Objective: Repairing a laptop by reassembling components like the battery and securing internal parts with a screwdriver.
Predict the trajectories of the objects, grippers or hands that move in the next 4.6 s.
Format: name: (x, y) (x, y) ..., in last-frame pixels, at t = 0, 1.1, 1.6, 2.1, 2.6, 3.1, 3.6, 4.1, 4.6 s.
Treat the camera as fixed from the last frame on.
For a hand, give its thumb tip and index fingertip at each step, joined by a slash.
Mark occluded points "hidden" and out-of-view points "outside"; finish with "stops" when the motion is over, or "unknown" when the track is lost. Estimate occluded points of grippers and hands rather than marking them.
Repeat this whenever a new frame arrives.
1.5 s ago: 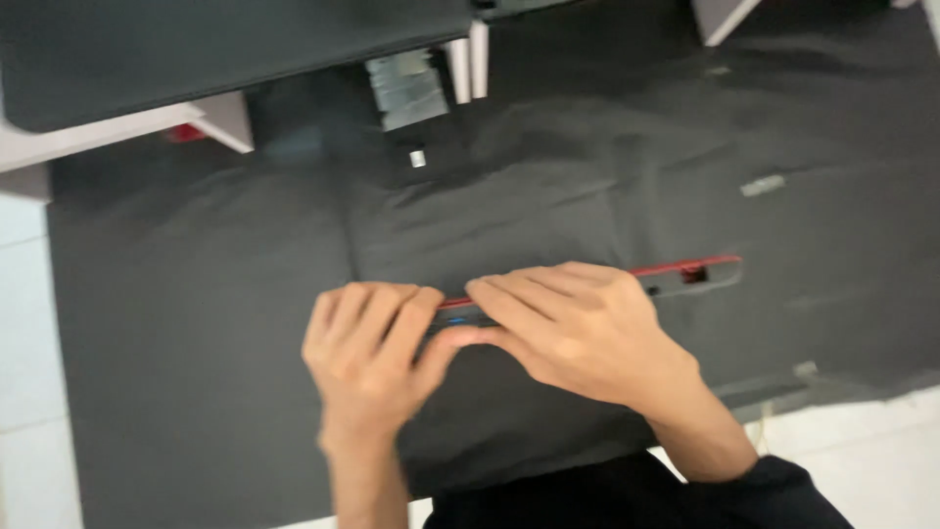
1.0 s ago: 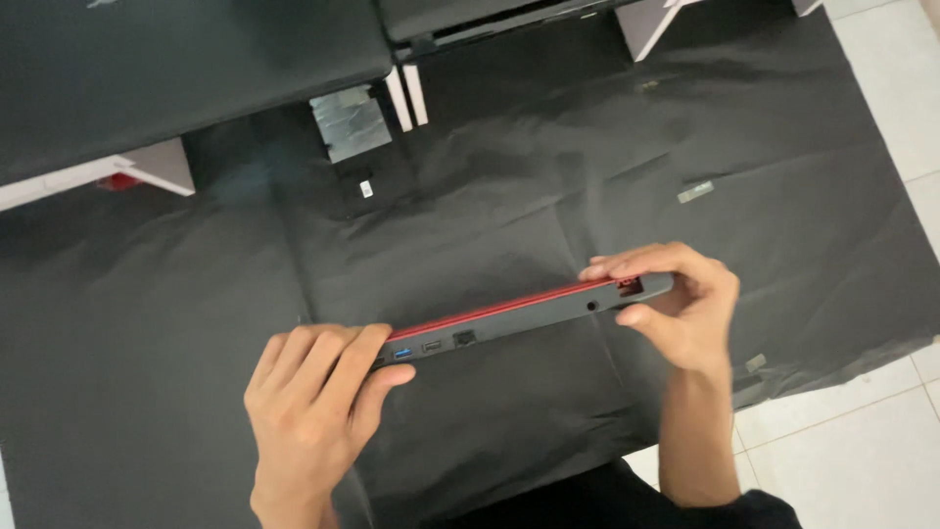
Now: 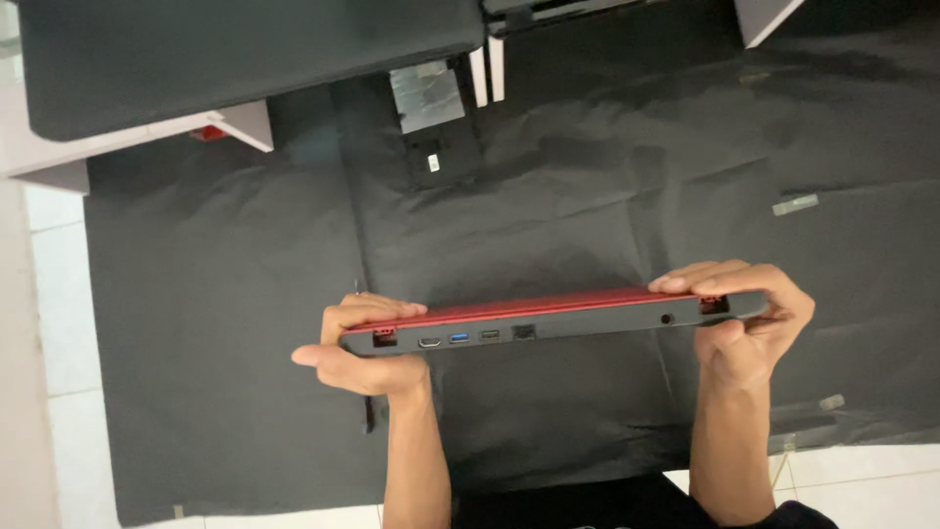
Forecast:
red Acer laptop: (555, 319) (557, 272) (634, 328) (653, 348) (631, 361) (664, 337) (670, 243) (589, 306) (583, 239)
black laptop bottom case: (555, 326) (556, 285) (679, 345) (651, 360) (630, 373) (661, 356) (673, 256) (588, 318) (582, 250)
left hand: (303, 358)/(386, 321) (344, 243)/(363, 243) (680, 293)/(584, 328) (430, 257)/(454, 286) (411, 278)/(463, 289) (410, 314)/(464, 271) (400, 255)/(409, 283) (350, 229)/(354, 287) (369, 269)/(399, 262)
right hand: (732, 333)/(707, 285) (729, 341)/(707, 301) (833, 369)/(752, 297) (873, 422)/(784, 323) (814, 438)/(749, 331) (920, 416)/(832, 332) (919, 299)/(841, 281) (748, 321)/(738, 274) (788, 277)/(764, 253)

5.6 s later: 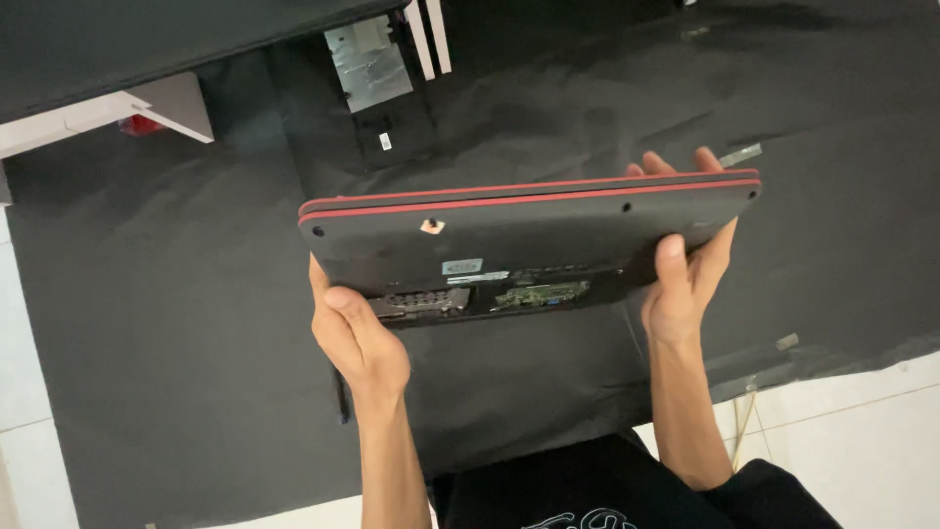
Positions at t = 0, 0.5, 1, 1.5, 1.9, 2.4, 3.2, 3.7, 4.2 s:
red Acer laptop: (529, 245) (523, 253) (523, 256) (524, 259) (514, 223) (502, 234) stops
black laptop bottom case: (529, 256) (522, 265) (522, 270) (524, 270) (514, 227) (501, 234) (506, 238) (507, 234) (506, 225)
black access panel with foil lining: (378, 91) (378, 91) (378, 91) (378, 91) (378, 91) (378, 91) (383, 74) (330, 105) (321, 107)
left hand: (335, 290)/(332, 228) (340, 299)/(312, 242) (347, 307)/(321, 241) (372, 304)/(348, 265) (405, 268)/(379, 252) (401, 267)/(376, 258) (443, 127)/(352, 88) (324, 140)/(295, 128) (481, 324)/(466, 290)
right hand: (669, 236)/(706, 164) (646, 251)/(759, 175) (644, 259)/(749, 179) (662, 260)/(681, 219) (618, 220)/(622, 197) (583, 208)/(625, 171) (588, 147)/(591, 121) (552, 220)/(558, 189) (537, 316)/(526, 283)

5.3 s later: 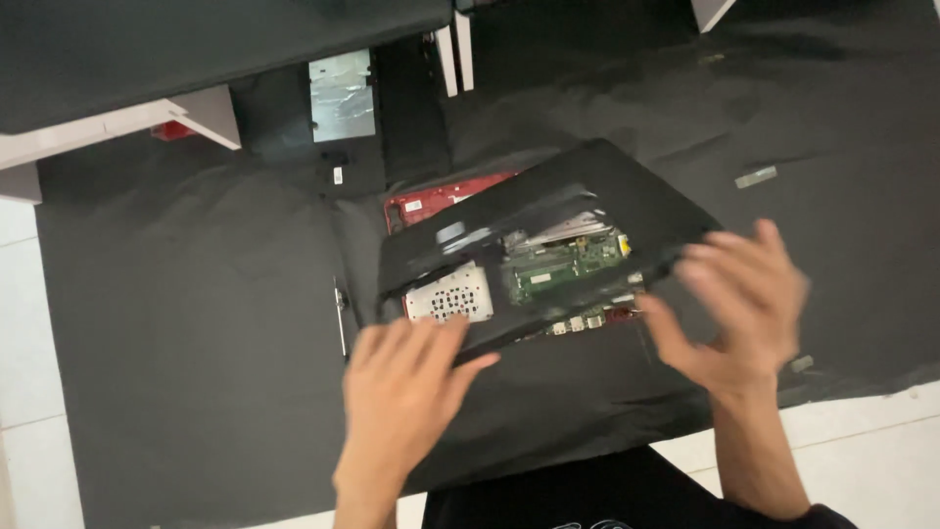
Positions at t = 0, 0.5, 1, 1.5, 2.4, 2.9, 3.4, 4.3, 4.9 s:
red Acer laptop: (511, 257) (511, 257) (511, 257) (513, 265) (525, 302) (542, 324) (535, 321) (531, 309) (544, 307)
black laptop bottom case: (540, 253) (260, 347) (233, 329) (238, 316) stops
left hand: (488, 363)/(457, 322) (286, 427)/(252, 429) (301, 381)/(270, 387) (391, 324)/(364, 306) (412, 347)/(375, 337) (440, 399)/(413, 394) (436, 383)/(412, 348) (443, 369)/(421, 310) (441, 362)/(405, 304)
right hand: (653, 290)/(686, 263) (615, 228)/(639, 224) (618, 222)/(638, 224) (611, 227)/(627, 209) (768, 281)/(672, 285) (796, 325)/(697, 345) (814, 346)/(679, 329) (645, 300)/(643, 279) (664, 277)/(667, 255)

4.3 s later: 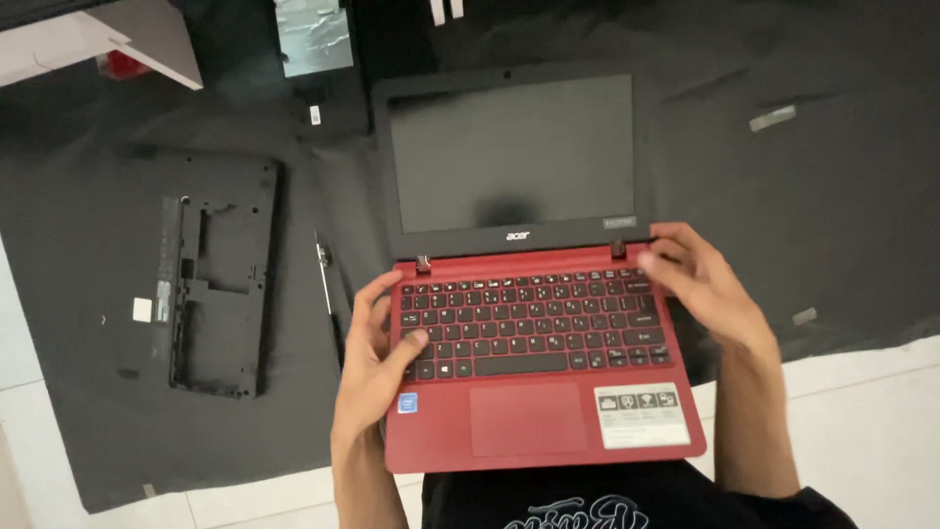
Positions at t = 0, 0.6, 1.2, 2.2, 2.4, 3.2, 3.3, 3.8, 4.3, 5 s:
red Acer laptop: (524, 272) (538, 271) (538, 272) (532, 317) (532, 254) (498, 196) (493, 196) (558, 215) (555, 266) (522, 218)
left hand: (428, 338)/(404, 274) (426, 330)/(386, 268) (393, 308)/(383, 272) (384, 379)/(367, 348) (359, 316)/(341, 332) (391, 236)/(352, 206) (378, 222)/(360, 200) (418, 339)/(459, 298) (471, 269)/(464, 233) (387, 275)/(390, 272)
right hand: (649, 262)/(647, 238) (672, 238)/(677, 213) (667, 236)/(682, 227) (668, 252)/(650, 235) (689, 268)/(665, 259) (625, 191)/(609, 161) (616, 184)/(599, 156) (671, 143)/(644, 135) (714, 154)/(626, 164) (609, 138)/(620, 110)

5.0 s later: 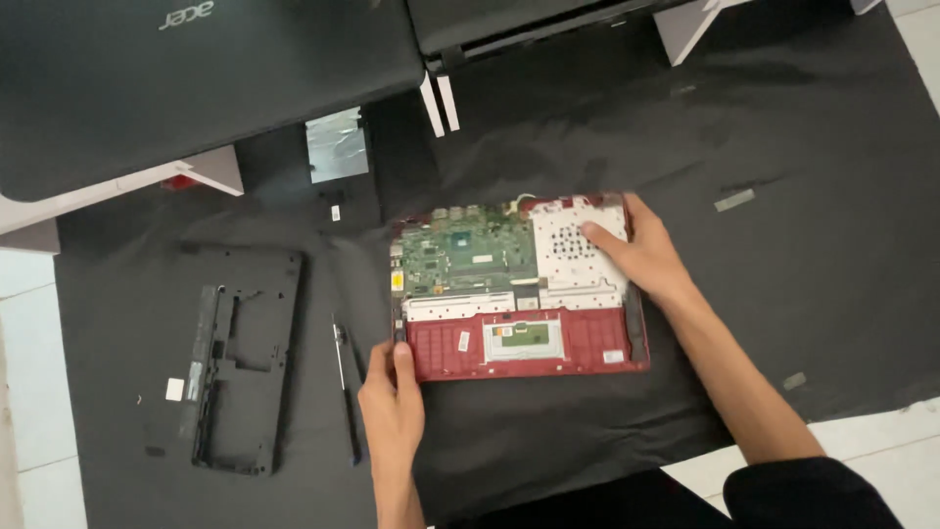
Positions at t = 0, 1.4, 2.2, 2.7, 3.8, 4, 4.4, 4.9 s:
red Acer laptop: (519, 289) (494, 279) stops
black access panel with foil lining: (341, 165) (308, 174) (297, 179) (310, 175) stops
flat black laptop battery: (404, 153) (385, 165) (392, 174) (473, 254) (516, 308) (517, 313) (502, 314) (507, 310)
left hand: (402, 343)/(405, 342) (360, 207)/(304, 188) (346, 174)/(341, 175) (382, 240)/(382, 217) (415, 304)/(403, 298) (416, 309)/(406, 299) (416, 310)/(408, 299) (445, 324)/(417, 298)
right hand: (587, 222)/(596, 200) (409, 180)/(431, 137) (458, 190)/(459, 153) (559, 245)/(548, 217) (582, 290)/(566, 262) (581, 290)/(566, 262) (566, 295)/(565, 265) (568, 294)/(570, 256)

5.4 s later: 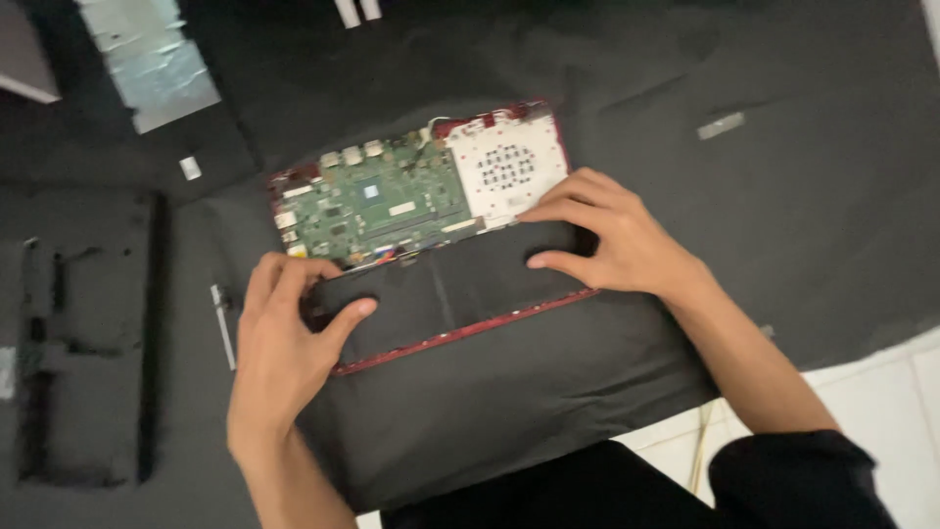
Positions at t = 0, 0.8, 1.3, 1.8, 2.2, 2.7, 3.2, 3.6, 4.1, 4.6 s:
flat black laptop battery: (451, 285) (436, 290) (436, 294) stops
left hand: (370, 304)/(329, 274) (341, 301)/(343, 272) (351, 317)/(346, 271) (374, 294)/(364, 252) (376, 293)/(371, 255) (366, 283)/(368, 259) (365, 279)/(357, 266) (365, 275)/(357, 266) stops
right hand: (533, 263)/(525, 215) (463, 306)/(440, 236) (453, 335)/(416, 247) (444, 338)/(391, 254) (441, 341)/(388, 256) (444, 347)/(392, 255) (446, 347)/(392, 256) (441, 346)/(391, 257) (444, 348)/(395, 256) (436, 347)/(391, 257)

